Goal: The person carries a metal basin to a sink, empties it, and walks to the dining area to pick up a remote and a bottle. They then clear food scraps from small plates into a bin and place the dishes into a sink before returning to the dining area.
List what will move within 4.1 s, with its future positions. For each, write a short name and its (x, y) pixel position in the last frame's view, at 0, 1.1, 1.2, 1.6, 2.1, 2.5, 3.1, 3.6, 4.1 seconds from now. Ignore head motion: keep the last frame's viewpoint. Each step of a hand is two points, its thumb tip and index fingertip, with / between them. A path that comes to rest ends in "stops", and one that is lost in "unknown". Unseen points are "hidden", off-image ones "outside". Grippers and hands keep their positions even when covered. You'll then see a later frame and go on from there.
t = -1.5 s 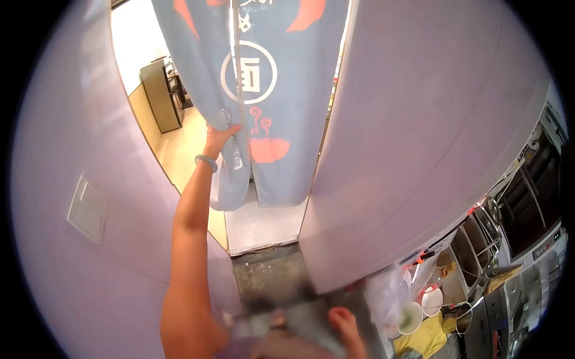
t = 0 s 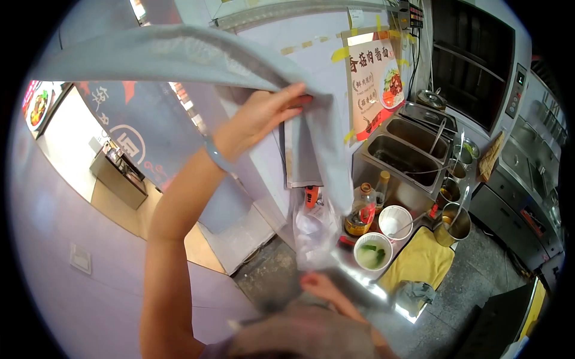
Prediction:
blue printed door curtain panel: (225, 61) (222, 82) (213, 90) (203, 103) (184, 116) (178, 115) (189, 105) hidden hidden
left hand: (299, 83)/(305, 86) (298, 97)/(314, 99) (304, 109)/(308, 113) (310, 108)/(317, 98) (286, 131)/(312, 117) (288, 135)/(324, 114) (221, 233)/(228, 214) (159, 196)/(166, 187) (128, 167)/(130, 160)
right hand: (302, 284)/(301, 280) (309, 277)/(307, 272) (310, 278)/(308, 273) (303, 281)/(301, 276) (303, 282)/(301, 278) (302, 283)/(301, 278) (248, 269)/(246, 267) (177, 223)/(179, 225) (152, 174)/(153, 174)

